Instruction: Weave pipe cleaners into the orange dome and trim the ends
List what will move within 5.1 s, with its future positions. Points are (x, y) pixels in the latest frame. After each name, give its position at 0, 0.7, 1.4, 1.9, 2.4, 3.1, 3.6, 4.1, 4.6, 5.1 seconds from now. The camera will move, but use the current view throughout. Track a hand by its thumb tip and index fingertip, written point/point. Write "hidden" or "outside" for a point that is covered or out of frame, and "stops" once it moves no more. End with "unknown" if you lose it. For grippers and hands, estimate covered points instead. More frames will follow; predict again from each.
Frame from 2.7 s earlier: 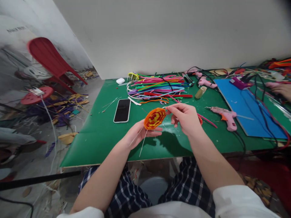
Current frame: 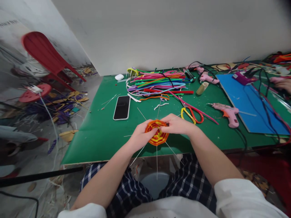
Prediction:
orange, yellow and red woven pipe-cleaner dome with white spokes: (157, 133) (156, 132) (153, 136) (153, 134) (151, 133) (154, 135) (156, 141) (154, 135) (148, 129) (149, 130)
left hand: (158, 128)/(159, 125) (154, 129)/(158, 126) (150, 134)/(159, 127) (150, 129)/(157, 121) (149, 130)/(157, 120) (153, 132)/(157, 131) (152, 137)/(154, 142) (144, 141)/(155, 124) (149, 127)/(154, 122) (149, 128)/(153, 128)
right hand: (162, 129)/(166, 131) (162, 129)/(168, 131) (162, 132)/(168, 134) (162, 133)/(170, 135) (163, 143)/(153, 124) (159, 128)/(163, 131) (161, 134)/(168, 134) (159, 128)/(169, 132) (152, 126)/(157, 124) (152, 123)/(150, 121)

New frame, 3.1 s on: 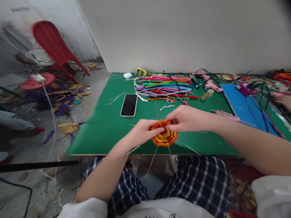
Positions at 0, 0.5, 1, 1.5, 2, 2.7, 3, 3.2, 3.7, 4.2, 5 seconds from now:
orange, yellow and red woven pipe-cleaner dome with white spokes: (164, 133) (166, 138) (166, 132) (159, 127) (159, 127) (150, 113) (155, 116) (155, 117) (155, 118) (153, 116) (153, 115)
left hand: (164, 130)/(167, 129) (162, 134)/(163, 139) (158, 137)/(167, 123) (160, 125)/(164, 121) (160, 126)/(162, 127) (150, 112)/(151, 108) (155, 117)/(158, 111) (155, 119)/(158, 113) (154, 118)/(156, 112) (154, 117)/(156, 111) (154, 114)/(154, 111)
right hand: (170, 126)/(172, 130) (171, 132)/(176, 134) (171, 126)/(179, 131) (164, 125)/(167, 123) (163, 122)/(161, 119) (169, 119)/(162, 112) (159, 117)/(159, 122) (159, 119)/(159, 122) (158, 119)/(158, 123) (158, 119)/(159, 125) (154, 118)/(154, 124)

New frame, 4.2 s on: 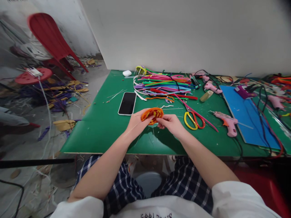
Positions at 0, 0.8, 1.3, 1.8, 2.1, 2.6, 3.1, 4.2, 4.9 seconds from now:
orange, yellow and red woven pipe-cleaner dome with white spokes: (152, 116) (152, 115) (146, 111) (155, 115) (156, 112) (158, 116) (157, 117) (158, 124) (158, 127)
left hand: (153, 116)/(155, 110) (152, 114)/(152, 110) (147, 110)/(147, 106) (152, 116)/(154, 107) (148, 116)/(153, 113) (149, 119)/(155, 115) (149, 119)/(155, 116) (154, 120)/(158, 114) (157, 122)/(160, 121)
right hand: (157, 119)/(158, 124) (153, 118)/(152, 124) (149, 125)/(145, 129) (163, 115)/(162, 114) (166, 114)/(163, 116) (166, 117)/(162, 121) (165, 118)/(161, 122) (162, 125)/(159, 127) (163, 125)/(161, 127)

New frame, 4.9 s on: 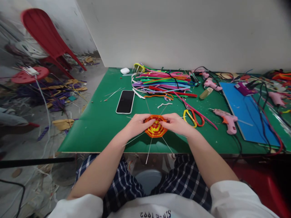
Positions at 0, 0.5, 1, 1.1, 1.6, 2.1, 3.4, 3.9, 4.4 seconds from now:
orange, yellow and red woven pipe-cleaner dome with white spokes: (156, 126) (159, 118) (165, 105) (164, 105) (149, 109) (154, 112) (158, 112) (160, 116) (162, 119)
left hand: (155, 121)/(158, 120) (153, 122)/(156, 114) (150, 119)/(154, 112) (158, 123)/(162, 112) (148, 115)/(149, 110) (143, 114)/(147, 117) (156, 121)/(155, 104) (156, 124)/(158, 109) (156, 129)/(161, 114)
right hand: (161, 123)/(159, 126) (162, 119)/(156, 115) (166, 109)/(167, 101) (165, 110)/(168, 99) (160, 121)/(161, 104) (163, 118)/(162, 118) (167, 112)/(167, 102) (169, 112)/(167, 107) (171, 115)/(174, 112)

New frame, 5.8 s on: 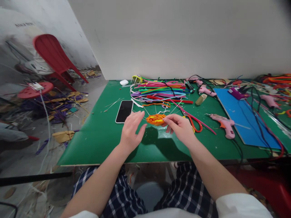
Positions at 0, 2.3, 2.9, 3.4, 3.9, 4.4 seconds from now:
orange, yellow and red woven pipe-cleaner dome with white spokes: (157, 120) (157, 124) (158, 121) (161, 125) (176, 124) (175, 120)
left hand: (144, 126)/(145, 113) (150, 137)/(153, 131) (153, 132)/(157, 123) (156, 127)/(157, 124) (165, 129)/(162, 124) (160, 126)/(155, 119)

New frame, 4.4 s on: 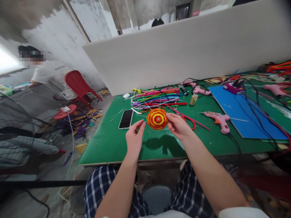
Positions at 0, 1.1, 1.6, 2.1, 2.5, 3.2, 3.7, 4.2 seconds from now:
orange, yellow and red woven pipe-cleaner dome with white spokes: (157, 119) (155, 130) (157, 134) (154, 133) stops
left hand: (145, 125)/(143, 120) (153, 128)/(153, 127) (156, 132)/(155, 132) (155, 132)/(154, 131) (153, 131)/(152, 130) (153, 131)/(151, 131) (153, 132)/(153, 130) (153, 132)/(152, 133)
right hand: (167, 114)/(167, 117) (161, 126)/(157, 128) (162, 130)/(159, 133) (159, 130)/(157, 132) stops

